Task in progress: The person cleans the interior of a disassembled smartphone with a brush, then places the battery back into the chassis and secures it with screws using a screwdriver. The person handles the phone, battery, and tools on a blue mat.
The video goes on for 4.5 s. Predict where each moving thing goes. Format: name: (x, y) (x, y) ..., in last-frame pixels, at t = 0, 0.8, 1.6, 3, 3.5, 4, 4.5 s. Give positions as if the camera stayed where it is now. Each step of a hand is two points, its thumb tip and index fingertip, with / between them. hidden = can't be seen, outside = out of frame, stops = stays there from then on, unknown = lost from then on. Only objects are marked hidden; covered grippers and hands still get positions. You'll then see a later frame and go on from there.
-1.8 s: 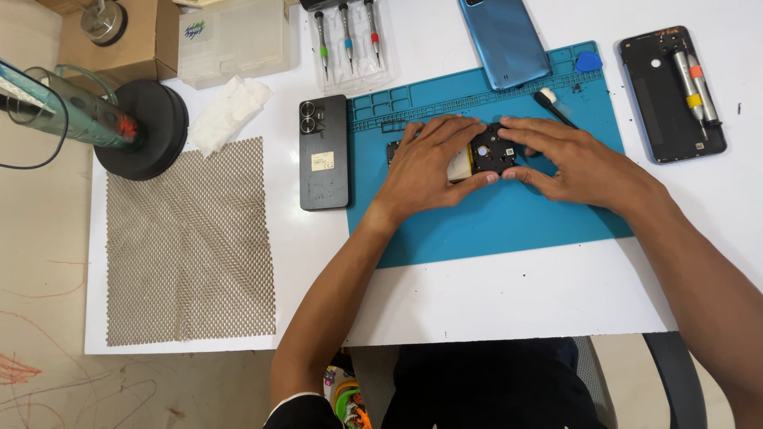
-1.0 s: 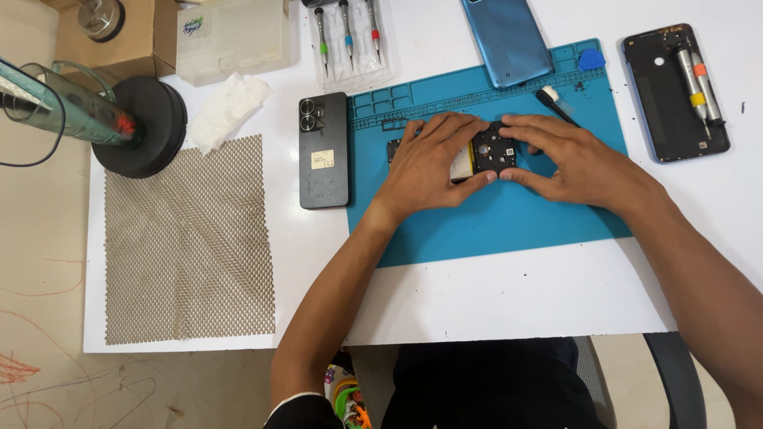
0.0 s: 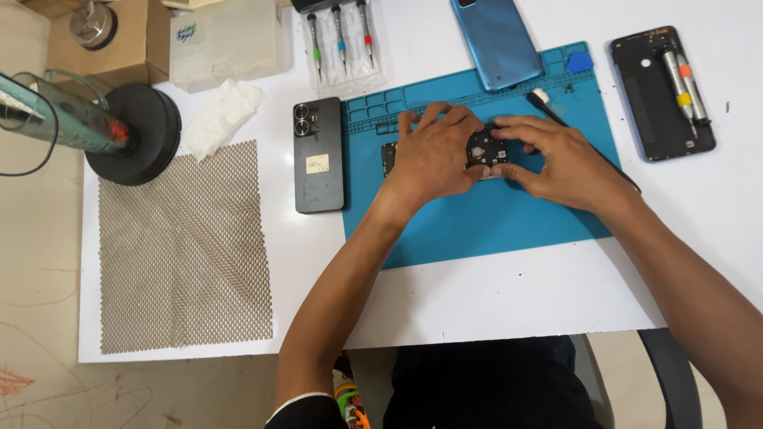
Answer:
silver screwdriver with orange band: (690, 86) hidden (692, 86) (420, 98) (394, 99) (395, 100) (402, 103)
silver screwdriver with yellow band: (681, 89) (681, 89) (674, 107) (647, 82) stops
left hand: (492, 179)/(475, 134) (553, 155)/(558, 112) (642, 103)/(664, 81) (432, 112)/(403, 63) (403, 104)/(360, 65) (405, 104)/(361, 64) (413, 109)/(371, 64)
right hand: (499, 179)/(495, 139) (700, 72)/(706, 67) (687, 128)/(696, 102) (466, 191)/(469, 116) (454, 124)/(451, 116) (453, 111)/(457, 105) (453, 138)/(455, 117)

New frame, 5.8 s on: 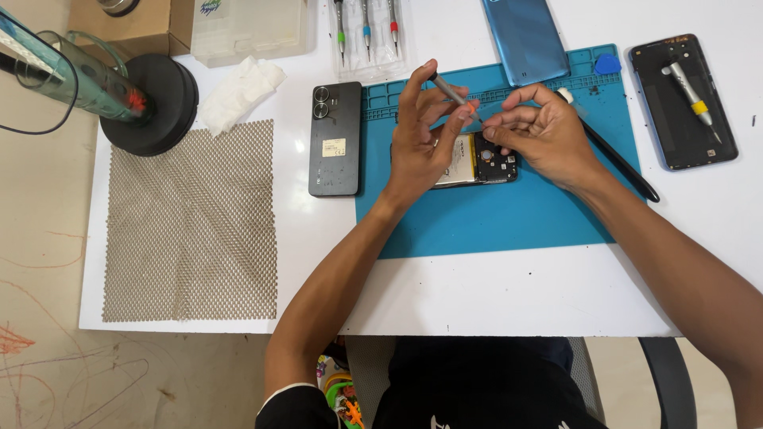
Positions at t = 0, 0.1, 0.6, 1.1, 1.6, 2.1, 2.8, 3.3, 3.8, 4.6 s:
silver screwdriver with orange band: (458, 99) (458, 99) (466, 102) (474, 104) (476, 106) stops
left hand: (466, 115)/(431, 62) (469, 121)/(434, 64) (477, 121)/(454, 64) (480, 122)/(477, 70) (478, 123)/(479, 66) (480, 127)/(489, 78) (483, 129)/(492, 84) (477, 122)/(487, 80) (476, 120)/(488, 82) (486, 127)/(486, 72)
right hand: (492, 131)/(503, 109) (490, 132)/(502, 110) (485, 136)/(498, 115) (491, 136)/(497, 117) (491, 139)/(498, 119) (491, 139)/(497, 116) (490, 138)/(499, 111) (494, 133)/(502, 106) (502, 121)/(507, 101) (507, 137)/(501, 121)

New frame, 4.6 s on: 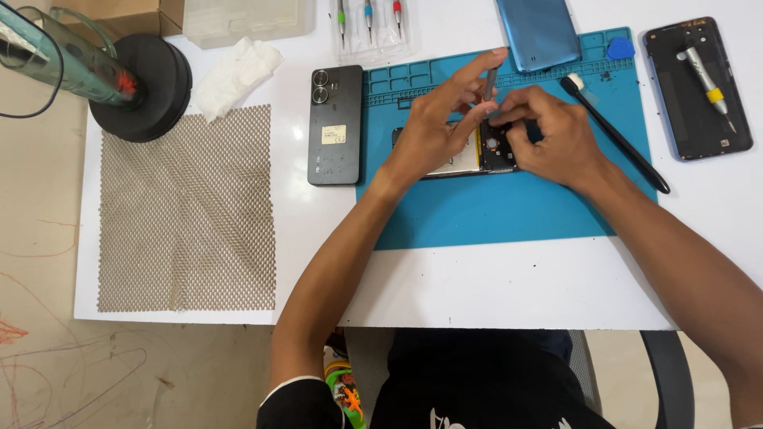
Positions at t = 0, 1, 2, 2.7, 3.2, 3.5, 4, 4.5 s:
silver screwdriver with orange band: (489, 91) (438, 81) (523, 136) (530, 140) (522, 135) (521, 135) (523, 135) (533, 147)
left hand: (494, 113)/(496, 54) (457, 97)/(409, 42) (525, 166)/(535, 111) (533, 166)/(546, 113) (526, 160)/(530, 104) (527, 160)/(528, 101) (527, 159)/(533, 102) (533, 176)/(548, 129)
right hand: (515, 123)/(509, 107) (486, 94)/(485, 86) (528, 125)/(537, 110) (538, 151)/(532, 121) (539, 165)/(526, 136) (535, 166)/(527, 137) (535, 166)/(529, 141) (534, 170)/(527, 127)

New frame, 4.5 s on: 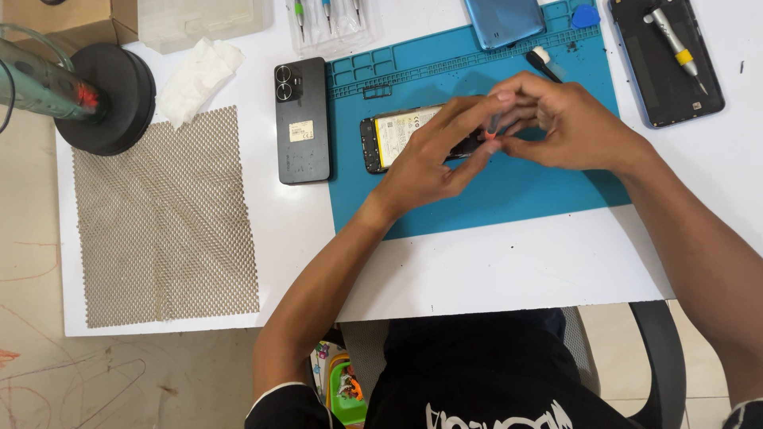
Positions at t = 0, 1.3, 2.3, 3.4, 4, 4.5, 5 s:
silver screwdriver with orange band: (492, 125) (493, 120) (471, 109) stops
left hand: (497, 154)/(503, 105) (501, 144)/(507, 87) (483, 130)/(461, 71) (481, 134)/(456, 70) (480, 133)/(450, 67) (478, 130)/(447, 66) (480, 130)/(453, 68)
right hand: (500, 147)/(487, 105) (509, 151)/(507, 141) (507, 154)/(504, 136) (505, 155)/(498, 144) (509, 156)/(503, 145) (511, 140)/(520, 125) (510, 133)/(509, 121)

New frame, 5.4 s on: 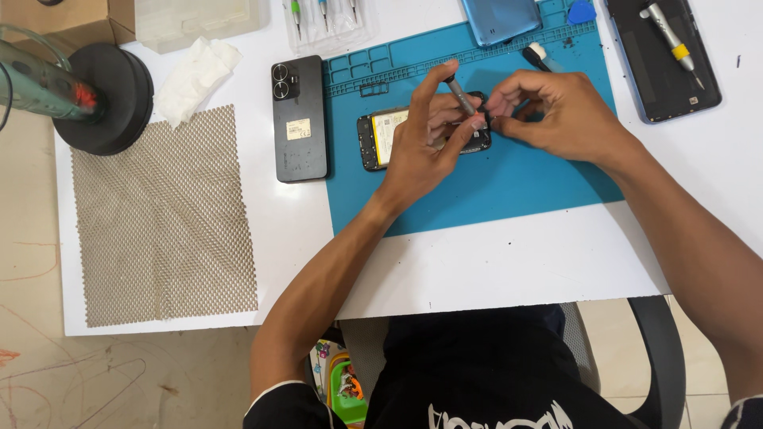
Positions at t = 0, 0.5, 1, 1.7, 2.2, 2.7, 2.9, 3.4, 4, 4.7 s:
silver screwdriver with orange band: (465, 101) (457, 96) (465, 98) (472, 100) (477, 102) (486, 107) (487, 105) (489, 96) (498, 98) (489, 92)
left hand: (479, 125)/(449, 62) (466, 115)/(429, 59) (473, 119)/(443, 59) (478, 120)/(462, 65) (483, 125)/(480, 69) (495, 135)/(495, 75) (484, 124)/(496, 79) (486, 116)/(494, 68) (493, 122)/(505, 72) (496, 122)/(505, 61)
right hand: (496, 125)/(491, 111) (494, 129)/(488, 104) (491, 131)/(488, 108) (501, 121)/(491, 101) (503, 124)/(492, 101) (496, 129)/(486, 92) (493, 130)/(480, 72) (487, 125)/(485, 61) (489, 124)/(491, 67) (552, 64)/(555, 38)

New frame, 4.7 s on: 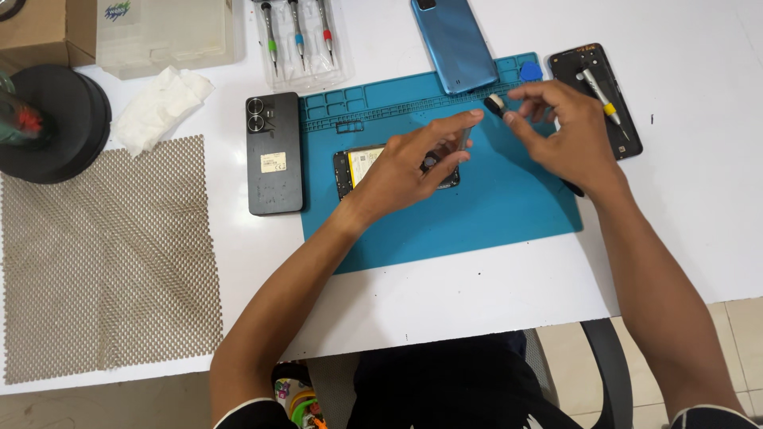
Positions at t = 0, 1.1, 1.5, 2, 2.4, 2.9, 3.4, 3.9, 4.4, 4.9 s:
silver screwdriver with orange band: (460, 139) (385, 123) (397, 133) (401, 134) (403, 134) (406, 137) (413, 149) (419, 153) stops
left hand: (465, 165)/(475, 115) (402, 144)/(353, 88) (413, 152)/(367, 96) (417, 155)/(373, 97) (418, 155)/(376, 97) (418, 159)/(387, 100) (422, 173)/(416, 117) (422, 178)/(426, 126) (421, 178)/(427, 131) (417, 179)/(421, 127)
right hand: (510, 118)/(512, 97) (442, 161)/(445, 149) (438, 172)/(441, 151) (438, 172)/(443, 145) (444, 166)/(449, 143) (435, 170)/(448, 147) (441, 181)/(442, 158) (442, 183)/(441, 156) (443, 185)/(439, 156) (438, 188)/(432, 173)

